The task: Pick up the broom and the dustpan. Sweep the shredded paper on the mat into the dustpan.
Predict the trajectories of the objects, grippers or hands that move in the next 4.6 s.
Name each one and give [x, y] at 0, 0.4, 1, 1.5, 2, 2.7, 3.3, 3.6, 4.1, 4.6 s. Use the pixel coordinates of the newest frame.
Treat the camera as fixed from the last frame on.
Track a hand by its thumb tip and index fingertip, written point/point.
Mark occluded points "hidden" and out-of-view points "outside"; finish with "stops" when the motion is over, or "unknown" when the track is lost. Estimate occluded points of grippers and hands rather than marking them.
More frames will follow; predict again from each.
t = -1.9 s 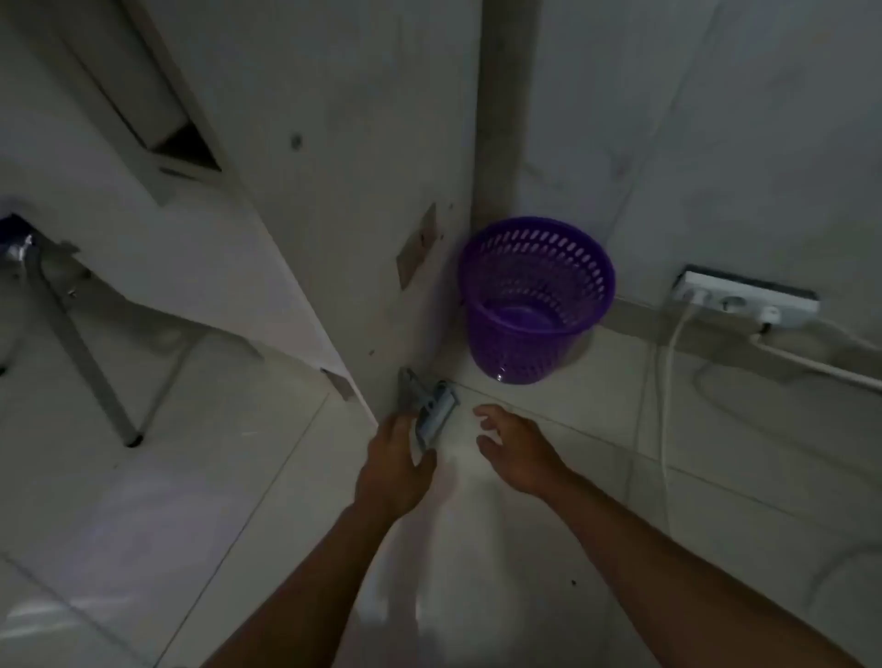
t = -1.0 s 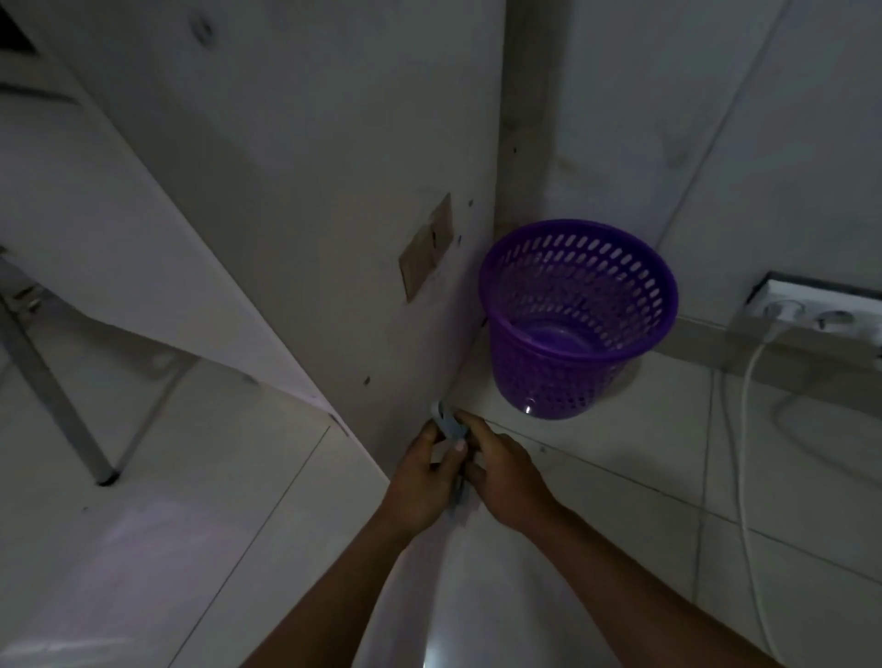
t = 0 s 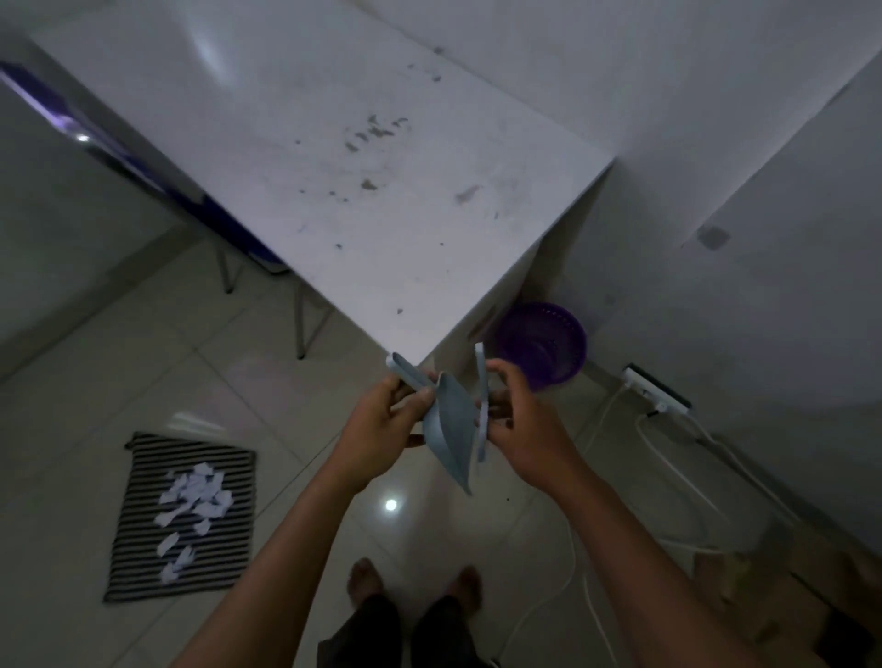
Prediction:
small gray-blue dustpan: [448, 424] [192, 486] outside [63, 595] [158, 609] [173, 614] [185, 611] stops
small gray-blue hand broom: [482, 408] [218, 415] outside [123, 453] [200, 519] [172, 562] [182, 575] [189, 582] [183, 581] [171, 585]
left hand: [427, 392]/[436, 381] [168, 449]/[153, 418] outside [29, 608]/[24, 609] [128, 624]/[127, 624] [148, 637]/[149, 636] [163, 637]/[164, 632] [173, 632]/[170, 636] [172, 632]/[164, 655] [172, 631]/[163, 653]
right hand: [476, 414]/[477, 370] [207, 410]/[230, 402] outside [113, 445]/[112, 434] [191, 512]/[185, 502] [164, 559]/[162, 558] [176, 570]/[174, 570] [178, 579]/[179, 577] [176, 577]/[172, 577] [166, 582]/[165, 582]

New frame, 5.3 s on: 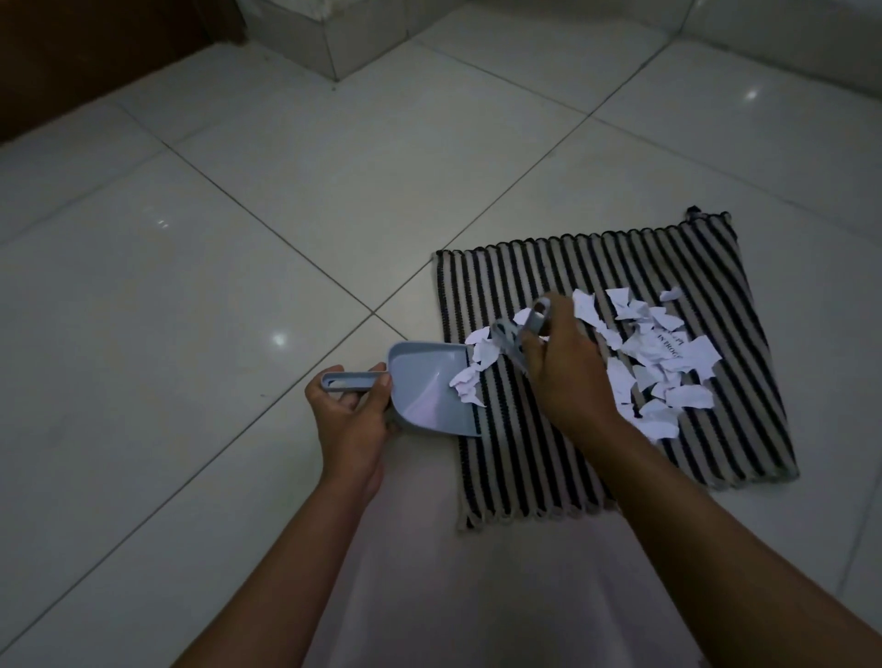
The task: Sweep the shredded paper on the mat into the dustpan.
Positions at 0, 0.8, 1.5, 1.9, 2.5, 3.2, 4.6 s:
small gray-blue dustpan: [426, 387] [417, 379] [416, 371] [415, 366] [460, 397] [476, 410] [525, 427]
small gray-blue hand broom: [518, 340] [501, 372] [515, 319] [507, 330] [621, 376] [566, 414] [605, 448]
left hand: [391, 379]/[352, 373] [380, 372]/[339, 362] [377, 366]/[342, 360] [375, 355]/[338, 343] [419, 386]/[384, 377] [439, 400]/[403, 392] [486, 409]/[446, 390]
right hand: [524, 327]/[530, 311] [518, 347]/[533, 326] [529, 296]/[544, 274] [518, 304]/[525, 286] [643, 352]/[669, 331] [582, 388]/[590, 377] [611, 429]/[626, 418]

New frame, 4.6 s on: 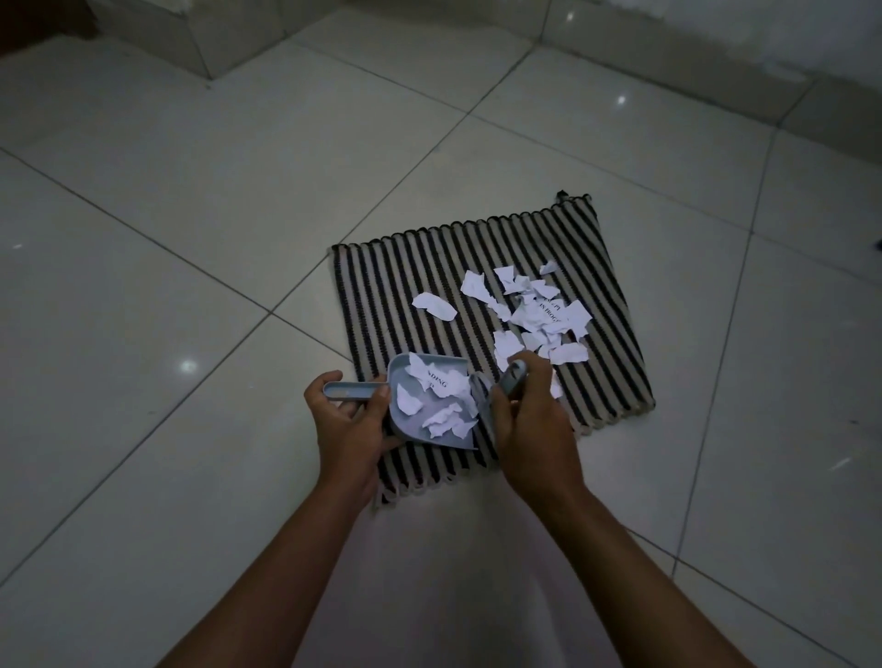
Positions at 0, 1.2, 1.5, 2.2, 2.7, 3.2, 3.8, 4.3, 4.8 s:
small gray-blue dustpan: [427, 399] [438, 396] [439, 392] [441, 394] [436, 392] [430, 371] [435, 371] [435, 373] [438, 362]
small gray-blue hand broom: [492, 402] [552, 405] [503, 395] [546, 389] [521, 391] [517, 363] [505, 364] [512, 363] [514, 338]
white shredded paper scraps: [535, 318] [535, 318] [535, 318] [535, 318] [535, 318] [535, 318] [535, 318] [535, 318] [437, 367]
left hand: [389, 388]/[349, 375] [400, 385]/[360, 374] [402, 379]/[363, 369] [404, 381]/[364, 371] [398, 384]/[360, 376] [394, 360]/[356, 352] [398, 359]/[361, 350] [398, 360]/[361, 351] [401, 352]/[364, 342]
right hand: [496, 385]/[505, 372] [565, 385]/[586, 364] [509, 373]/[521, 351] [564, 367]/[586, 346] [537, 373]/[561, 354] [529, 343]/[546, 317] [518, 345]/[531, 321] [519, 349]/[533, 328] [526, 321]/[530, 297]

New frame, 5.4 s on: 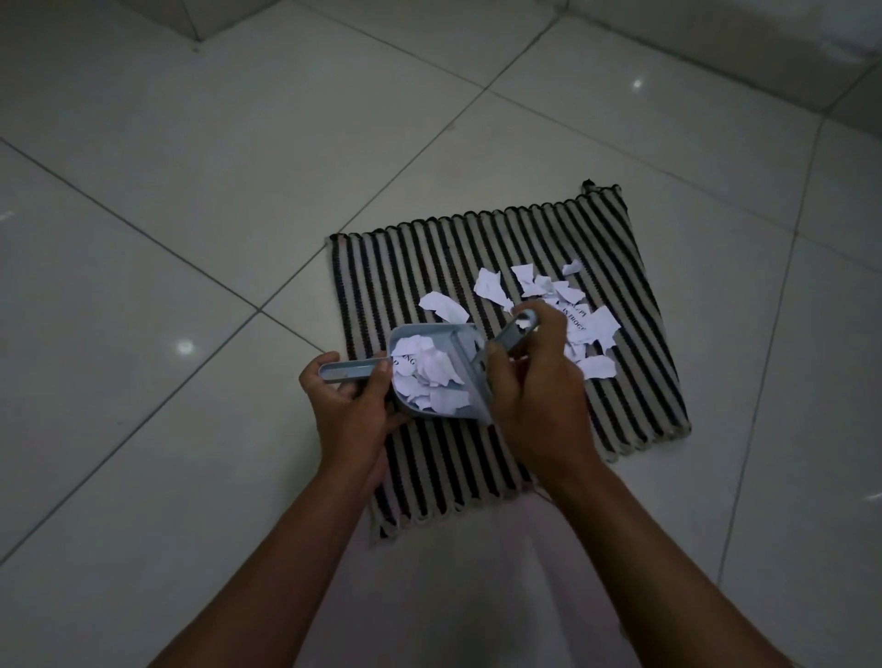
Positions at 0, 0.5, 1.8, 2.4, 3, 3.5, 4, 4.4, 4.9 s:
small gray-blue dustpan: [430, 372] [369, 328] [482, 377] [492, 401] [478, 383] [478, 380] [470, 381] [454, 364] [422, 339]
small gray-blue hand broom: [480, 366] [469, 280] [635, 362] [573, 413] [550, 374] [558, 363] [564, 378] [553, 344] [529, 292]
white shredded paper scraps: [427, 376] [365, 329] [481, 377] [497, 398] [482, 382] [482, 379] [472, 378] [459, 362] [426, 335]
left hand: [389, 362]/[345, 355] [328, 325]/[283, 320] [439, 361]/[396, 350] [451, 384]/[404, 368] [433, 366]/[390, 351] [435, 364]/[393, 348] [428, 367]/[386, 353] [414, 356]/[372, 346] [379, 333]/[336, 330]
right hand: [493, 339]/[508, 318] [476, 264]/[481, 234] [631, 351]/[645, 346] [581, 398]/[596, 381] [560, 360]/[566, 340] [570, 344]/[589, 319] [583, 359]/[604, 340] [575, 322]/[596, 298] [543, 263]/[551, 237]

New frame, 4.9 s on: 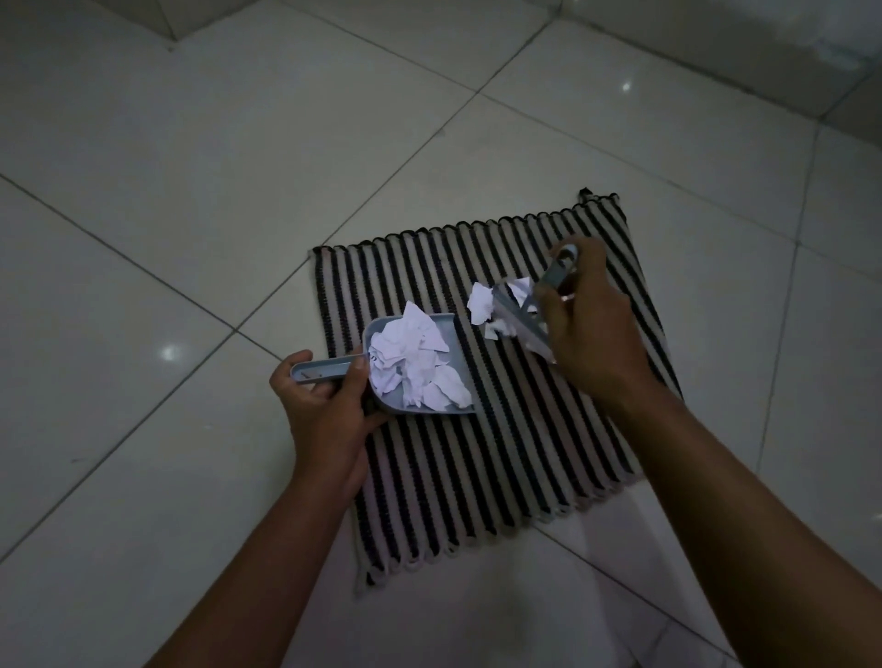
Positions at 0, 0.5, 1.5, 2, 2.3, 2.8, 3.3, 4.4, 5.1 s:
small gray-blue dustpan: [412, 364] [391, 365] [407, 382] [412, 397] [416, 404] [455, 404] [453, 397] [455, 405] [459, 397]
small gray-blue hand broom: [528, 314] [500, 332] [491, 357] [520, 358] [502, 388] [594, 370] [577, 367] [532, 419] [598, 377]
white shredded paper scraps: [416, 361] [394, 359] [411, 381] [416, 394] [419, 398] [460, 398] [458, 390] [454, 397] [463, 391]
left hand: [365, 358]/[319, 354] [343, 361]/[297, 355] [361, 370]/[315, 362] [364, 384]/[317, 375] [370, 390]/[323, 382] [408, 391]/[362, 378] [408, 381]/[361, 370] [408, 387]/[361, 372] [412, 381]/[369, 367]
right hand: [543, 283]/[551, 255] [510, 301]/[511, 266] [505, 340]/[508, 323] [533, 337]/[543, 314] [522, 361]/[536, 343] [619, 342]/[649, 318] [593, 343]/[605, 312] [551, 395]/[566, 384] [620, 351]/[646, 326]

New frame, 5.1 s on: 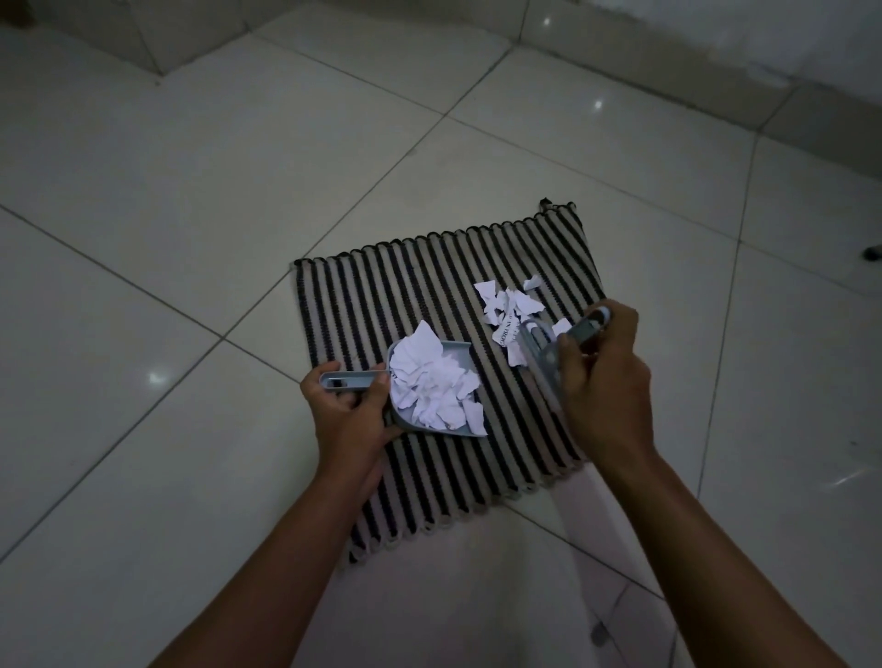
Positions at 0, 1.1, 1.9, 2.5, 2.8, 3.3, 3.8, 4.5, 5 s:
small gray-blue dustpan: [431, 387] [429, 388] [424, 394] [421, 383] [424, 385] [413, 377] [419, 376] [426, 367] [421, 366]
small gray-blue hand broom: [550, 359] [497, 359] [523, 382] [536, 349] [525, 365] [512, 342] [499, 347] [548, 287] [518, 309]
white shredded paper scraps: [434, 381] [433, 383] [426, 387] [422, 375] [426, 377] [416, 373] [421, 370] [430, 360] [425, 360]
left hand: [387, 374]/[347, 364] [385, 375]/[342, 364] [378, 379]/[336, 372] [380, 372]/[337, 364] [381, 372]/[340, 365] [369, 369]/[328, 364] [376, 362]/[335, 355] [383, 353]/[343, 345] [378, 354]/[339, 347]
right hand: [567, 335]/[587, 313] [509, 344]/[509, 335] [539, 360]/[558, 343] [549, 319]/[566, 299] [539, 341]/[556, 321] [525, 317]/[540, 292] [516, 323]/[533, 300] [564, 265]/[582, 240] [534, 286]/[545, 256]

